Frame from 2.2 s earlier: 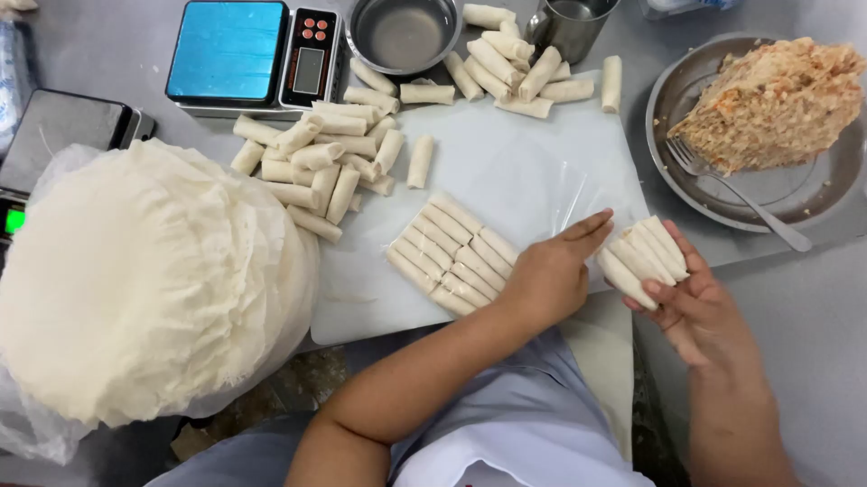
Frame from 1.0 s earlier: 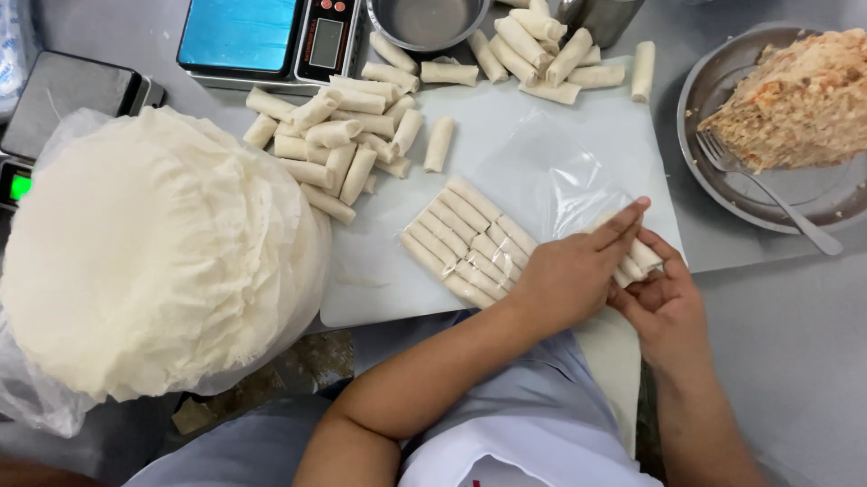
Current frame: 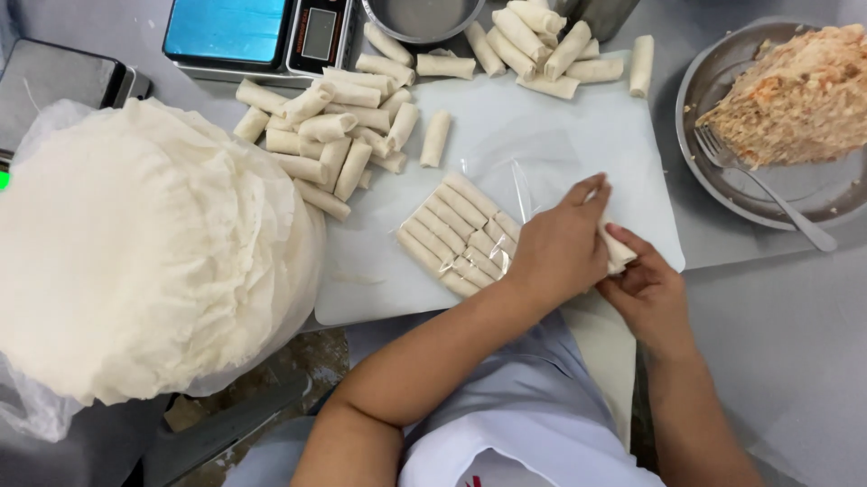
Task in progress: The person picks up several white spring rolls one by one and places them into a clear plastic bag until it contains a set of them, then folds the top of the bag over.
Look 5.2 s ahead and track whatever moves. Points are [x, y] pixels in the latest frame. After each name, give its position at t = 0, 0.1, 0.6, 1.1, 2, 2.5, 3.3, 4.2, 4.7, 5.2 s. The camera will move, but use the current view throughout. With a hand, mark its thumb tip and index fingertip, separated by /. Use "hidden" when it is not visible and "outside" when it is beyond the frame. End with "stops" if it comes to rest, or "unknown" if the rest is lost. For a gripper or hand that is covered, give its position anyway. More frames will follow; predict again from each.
clear plastic bag: [522, 193] [568, 189] [578, 193] [548, 145] [539, 141] [537, 127] [556, 142] [582, 162] [589, 165] [626, 216]
bunch of white spring rolls: [616, 250] [617, 234] [636, 249] [589, 228] [582, 228] [617, 224] [659, 208] [624, 215] [601, 206] [622, 206]
left hand: [595, 238]/[605, 188] [604, 260]/[632, 208] [547, 221]/[573, 167] [579, 210]/[579, 181] [572, 218]/[570, 179] [577, 215]/[579, 167] [587, 213]/[620, 151] [594, 241]/[621, 197] [624, 278]/[670, 252] [642, 323]/[685, 290]
right hand: [595, 288]/[618, 235] [597, 278]/[623, 227] [636, 282]/[671, 228] [616, 249]/[655, 218] [600, 252]/[642, 199] [584, 257]/[675, 205] [629, 233]/[706, 194] [611, 245]/[635, 197] [617, 240]/[636, 193] [630, 264]/[686, 244]

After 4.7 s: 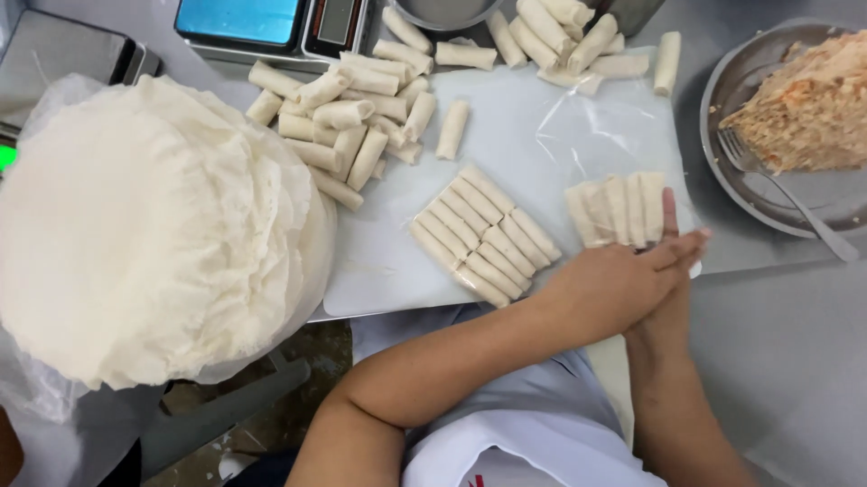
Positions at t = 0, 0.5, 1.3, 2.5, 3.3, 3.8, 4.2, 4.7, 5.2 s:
clear plastic bag: [607, 169] [641, 223] [639, 282] [624, 247] [674, 270] [653, 300] [618, 337] [523, 304] [457, 260]
bunch of white spring rolls: [618, 211] [638, 212] [611, 246] [615, 234] [665, 209] [624, 251] [573, 295] [493, 282] [408, 269]
white spring roll: [592, 43] [592, 43] [592, 43] [592, 43] [592, 43] [592, 43] [592, 43] [592, 43] [599, 70]
left hand: [638, 285]/[686, 261] [655, 332]/[702, 300] [517, 207]/[558, 171] [585, 260]/[553, 187] [650, 375]/[664, 367] [542, 244]/[575, 199] [542, 281]/[579, 242] [457, 241]/[513, 224] [362, 234]/[408, 202]
right hand: [632, 247]/[653, 199] [644, 272]/[703, 254] [603, 297]/[660, 203] [589, 284]/[689, 200] [633, 247]/[757, 202] [620, 296]/[717, 227] [610, 336]/[603, 240] [603, 328]/[564, 286] [617, 71]/[600, 50]

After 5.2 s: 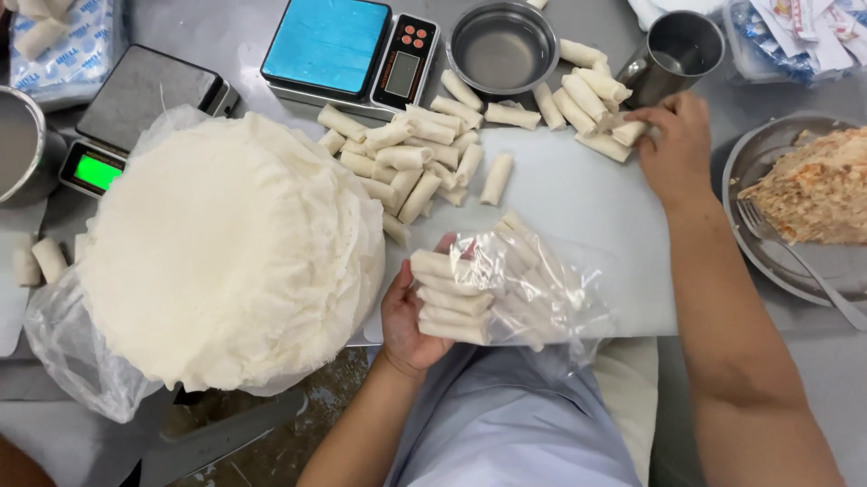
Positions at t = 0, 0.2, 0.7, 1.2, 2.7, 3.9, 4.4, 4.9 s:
clear plastic bag: [515, 291] [505, 267] [592, 300] [648, 333] [639, 253] stops
bunch of white spring rolls: [451, 298] [452, 279] [537, 302] [594, 331] [610, 225] stops
white spring roll: [629, 133] [665, 192] [624, 284] [625, 292] [635, 203] stops
white spring roll: [497, 179] [497, 179] [497, 179] [497, 179] [520, 169] [451, 236] [443, 231] [404, 252]
white spring roll: [654, 142] [654, 142] [654, 142] [654, 142] [641, 150] [470, 231] [456, 221] [419, 251]
white spring roll: [512, 116] [512, 116] [512, 116] [512, 116] [512, 116] [512, 116] [482, 215] [444, 245]
left hand: [408, 262]/[451, 236] [410, 255]/[449, 231] [499, 268]/[541, 255] [562, 275]/[619, 276] [496, 184]/[503, 169] [472, 217]/[475, 199] [471, 211]/[465, 185] [444, 242]/[437, 223]
right hand: [642, 134]/[628, 116] [652, 209]/[639, 181] [657, 310]/[643, 277] [660, 326]/[666, 310] [637, 168]/[652, 140] [521, 153]/[525, 119] [487, 227]/[485, 201] [469, 182]/[455, 162]

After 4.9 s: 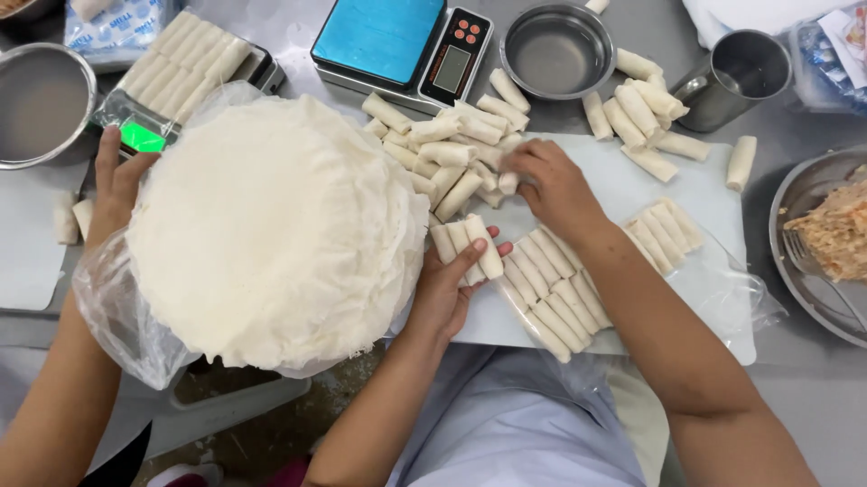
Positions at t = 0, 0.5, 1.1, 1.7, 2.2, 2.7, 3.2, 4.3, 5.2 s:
white spring roll: [446, 249] [462, 253] [428, 267] [439, 270] [430, 280] [420, 295] [439, 280] hidden [709, 379]
white spring roll: [465, 250] [479, 247] [436, 259] [452, 263] [436, 274] [427, 291] [448, 274] hidden [784, 388]
white spring roll: [484, 246] [506, 249] [465, 258] [475, 258] [461, 265] [451, 289] [470, 271] hidden [794, 386]
white spring roll: [509, 180] [525, 235] [479, 248] [491, 253] [469, 258] [462, 285] [482, 267] hidden [830, 389]
white spring roll: [436, 129] [436, 129] [433, 126] [514, 239] [486, 252] [484, 276] [502, 262] hidden [842, 387]
white spring roll: [447, 153] [447, 153] [447, 153] [447, 153] [447, 153] [445, 152] [528, 256] outside [827, 381]
left hand: [486, 243]/[478, 224] [512, 248]/[491, 219] [472, 255]/[451, 225] [496, 262]/[455, 225] [493, 267]/[455, 233] [482, 284]/[454, 251] [503, 276]/[465, 238] [676, 250]/[662, 198] [708, 358]/[709, 353]
right hand: [514, 186]/[503, 163] [525, 260]/[533, 218] [455, 127]/[447, 100] [523, 260]/[530, 222] [501, 279]/[504, 242] [453, 162]/[453, 138] [541, 270]/[546, 247] outside [684, 392]/[739, 366]

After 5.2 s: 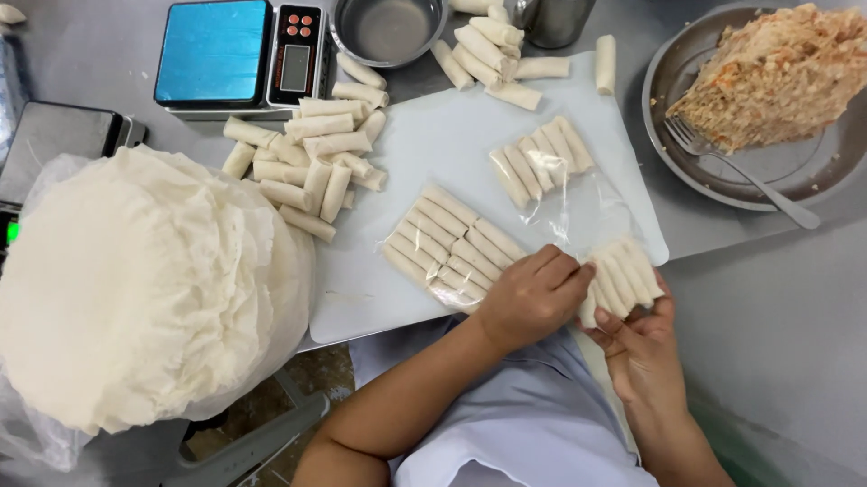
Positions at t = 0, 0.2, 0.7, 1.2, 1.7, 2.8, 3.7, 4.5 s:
clear plastic bag: [565, 203] [568, 204] [565, 204] [562, 206] [557, 208] [557, 209] [556, 200] [554, 189]
white spring roll: [585, 295] [584, 295] [554, 247] [534, 232] stops
white spring roll: [599, 289] [596, 287] [580, 252] [551, 227] stops
white spring roll: [610, 284] [608, 280] [594, 244] [568, 225] stops
white spring roll: [622, 279] [622, 274] [608, 237] [582, 221] stops
white spring roll: [634, 273] [634, 269] [621, 232] [596, 217] stops
white spring roll: [646, 268] [646, 264] [632, 228] [605, 208] stops
left hand: [587, 274]/[588, 269] [583, 278]/[588, 274] [589, 281]/[588, 274] [586, 292]/[587, 273] [551, 283]/[554, 289] [560, 295]/[561, 294] [560, 281]/[573, 276] [350, 201]/[323, 165]
right hand: [600, 311]/[652, 268] [597, 309]/[654, 266] [615, 266]/[638, 232] [625, 281]/[669, 258] [627, 243]/[625, 248] [591, 274]/[623, 196] [553, 250]/[641, 190] [466, 63]/[502, 11]

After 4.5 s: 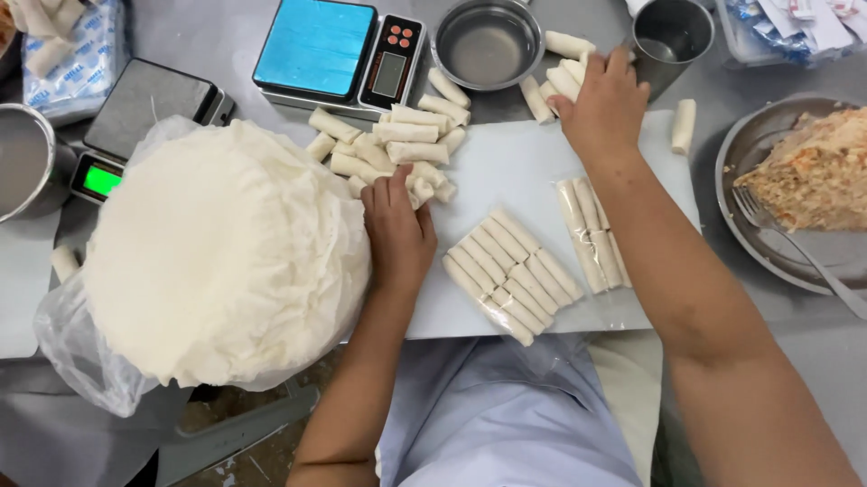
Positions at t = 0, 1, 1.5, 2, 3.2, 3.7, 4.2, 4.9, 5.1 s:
bunch of white spring rolls: [569, 81] [524, 222] [516, 229] [507, 235] [448, 223] [445, 222] [442, 225] [424, 353] [430, 345]
clear plastic bag: hidden hidden hidden hidden outside outside outside [533, 209] [513, 230]
left hand: [422, 206]/[407, 168] [486, 210]/[494, 182] [517, 226]/[499, 198] [526, 241]/[487, 205] [447, 221]/[441, 183] [444, 219]/[438, 190] [441, 223]/[432, 194] [420, 358]/[414, 304] [432, 352]/[417, 303]
right hand: [551, 98]/[597, 58] [521, 246]/[585, 186] [549, 226]/[571, 195] [548, 236]/[560, 214] outside outside outside [584, 101]/[556, 74] [513, 147]/[487, 124]

